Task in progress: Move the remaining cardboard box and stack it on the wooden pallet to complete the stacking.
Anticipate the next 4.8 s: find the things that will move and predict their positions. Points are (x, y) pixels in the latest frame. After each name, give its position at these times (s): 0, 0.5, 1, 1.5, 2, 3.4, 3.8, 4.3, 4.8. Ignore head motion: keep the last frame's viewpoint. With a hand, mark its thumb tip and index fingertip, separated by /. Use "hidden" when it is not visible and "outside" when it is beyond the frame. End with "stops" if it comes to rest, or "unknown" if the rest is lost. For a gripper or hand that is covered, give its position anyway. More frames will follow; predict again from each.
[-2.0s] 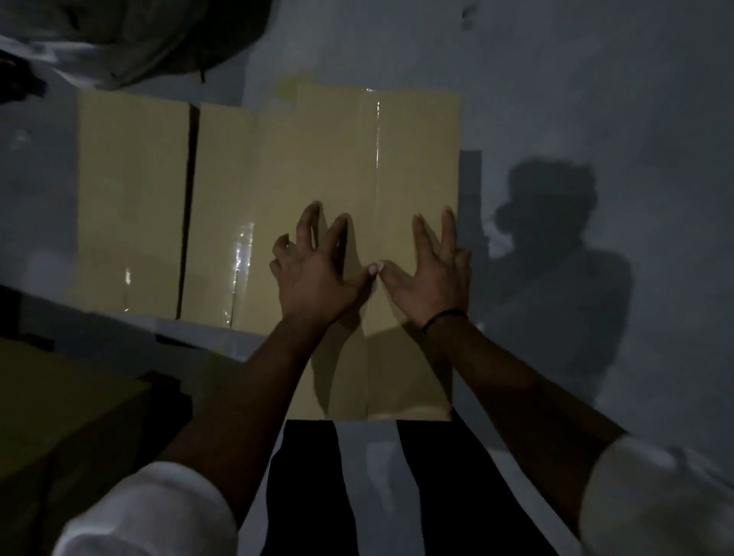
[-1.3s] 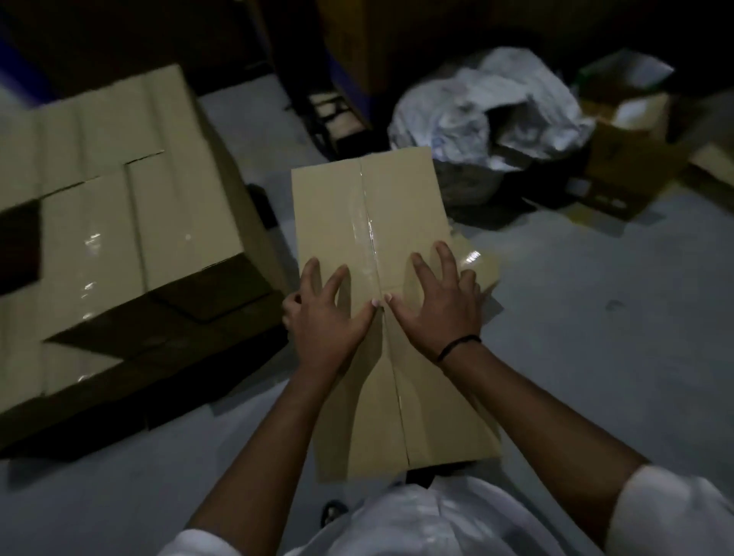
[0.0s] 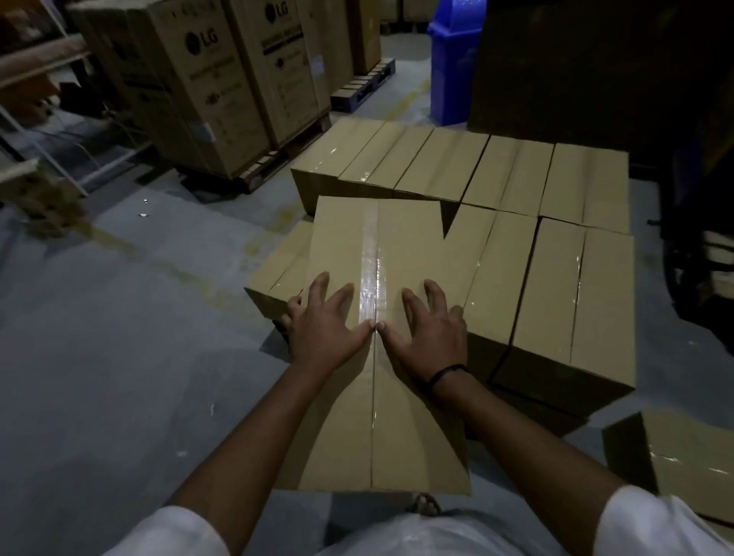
taped brown cardboard box: (375, 321) (359, 274) (358, 260) (395, 256) (396, 259) (400, 247) stops
left hand: (375, 318)/(350, 283) (348, 253)/(333, 230) (341, 237)/(339, 219) (367, 241)/(372, 226) (342, 293)/(362, 269) (344, 296)/(364, 277) (343, 296)/(364, 278) (343, 296)/(364, 277) (388, 266)/(400, 252)
right hand: (380, 322)/(407, 289) (352, 258)/(377, 239) (343, 241)/(371, 232) (385, 240)/(409, 230) (373, 298)/(403, 279) (375, 307)/(397, 283) (375, 307)/(397, 283) (375, 308)/(399, 283) (394, 274)/(418, 270)

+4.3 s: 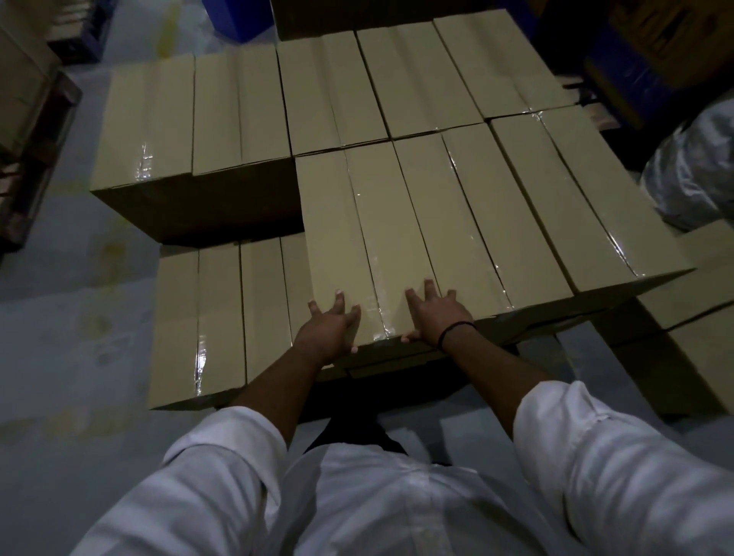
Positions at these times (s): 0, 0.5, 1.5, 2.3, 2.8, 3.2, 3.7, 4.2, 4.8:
taped brown cardboard box: (702, 350) (702, 350) (702, 350) (702, 350) (702, 350) (702, 350) (702, 350) outside outside
left hand: (353, 352)/(357, 307) (411, 284)/(404, 253) outside outside outside outside outside outside outside
right hand: (407, 342)/(409, 289) (427, 291)/(443, 263) outside outside outside outside outside outside outside

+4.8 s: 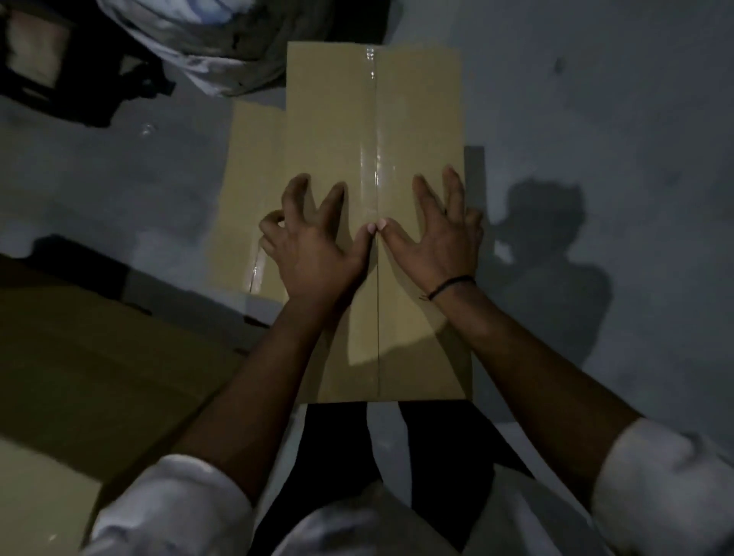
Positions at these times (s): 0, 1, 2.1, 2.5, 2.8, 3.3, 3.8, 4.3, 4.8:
taped brown cardboard box: (377, 218) outside outside outside outside outside outside outside outside
left hand: (374, 224)/(339, 186) outside outside outside outside outside outside outside outside

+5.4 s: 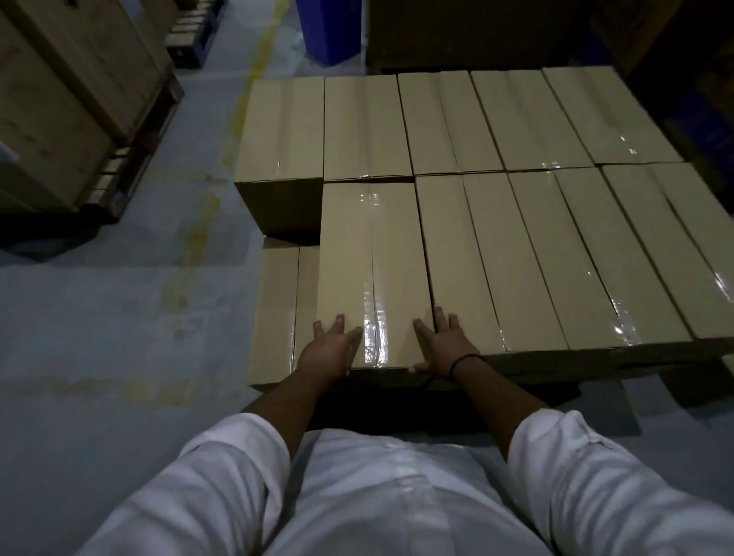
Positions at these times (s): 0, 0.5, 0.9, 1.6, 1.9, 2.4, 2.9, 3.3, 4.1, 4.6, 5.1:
left hand: (342, 373)/(359, 327) (348, 370)/(362, 331) (350, 368)/(362, 329) (355, 360)/(364, 309) (374, 351)/(375, 314) (415, 295)/(416, 263) (508, 294)/(515, 265) (679, 358)/(693, 329) outside outside outside
right hand: (412, 370)/(418, 315) (417, 365)/(424, 314) (416, 364)/(423, 314) (417, 363)/(423, 317) (422, 362)/(426, 314) (437, 295)/(461, 260) (518, 301)/(556, 274) (715, 378)/outside outside outside outside

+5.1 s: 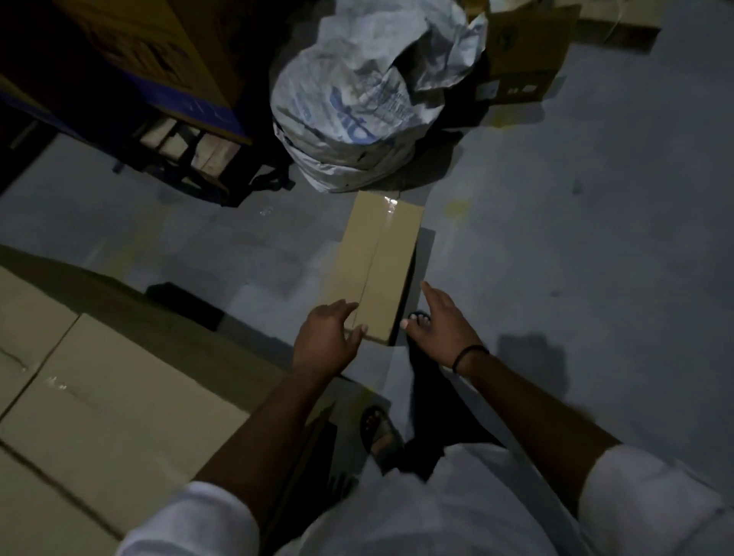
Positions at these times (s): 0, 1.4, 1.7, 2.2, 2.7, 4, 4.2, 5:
taped brown cardboard box: (374, 261) (380, 238) (366, 207) (276, 233) outside hidden hidden hidden
left hand: (365, 329)/(353, 306) (382, 246)/(365, 234) (369, 209)/(338, 206) (326, 263)/(195, 264) unknown
right hand: (401, 320)/(425, 282) (383, 247)/(399, 231) (365, 203)/(374, 181) (292, 240)/(248, 135) unknown

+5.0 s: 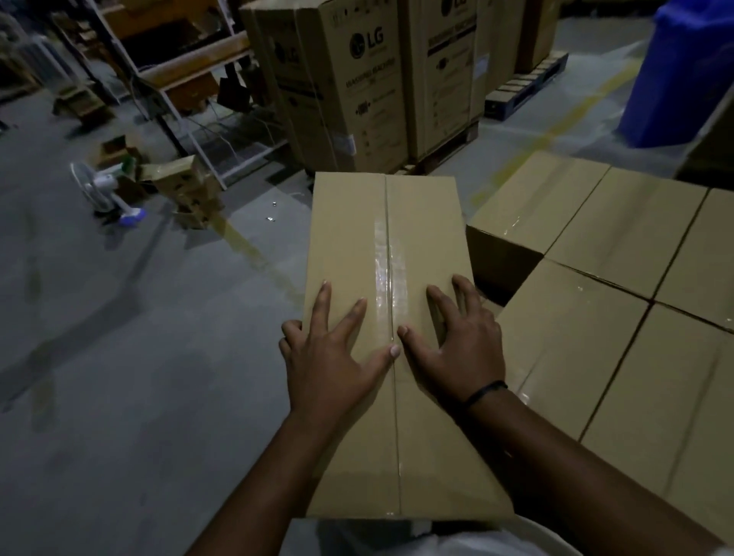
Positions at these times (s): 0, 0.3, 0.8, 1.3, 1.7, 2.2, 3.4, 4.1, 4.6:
taped brown cardboard box: (392, 324) (394, 289) (382, 274) (407, 283) (426, 297) (424, 299) (430, 298) stops
left hand: (397, 345)/(363, 295) (394, 304)/(372, 263) (372, 281)/(371, 248) (384, 303)/(397, 270) (386, 329)/(408, 303) (355, 354)/(389, 324) (370, 349)/(393, 316) stops
right hand: (405, 327)/(433, 285) (403, 290)/(432, 261) (386, 274)/(421, 261) (409, 286)/(447, 276) (428, 323)/(450, 310) (385, 380)/(431, 347) (413, 382)/(444, 361) (445, 387)/(448, 356) (442, 392)/(448, 357)

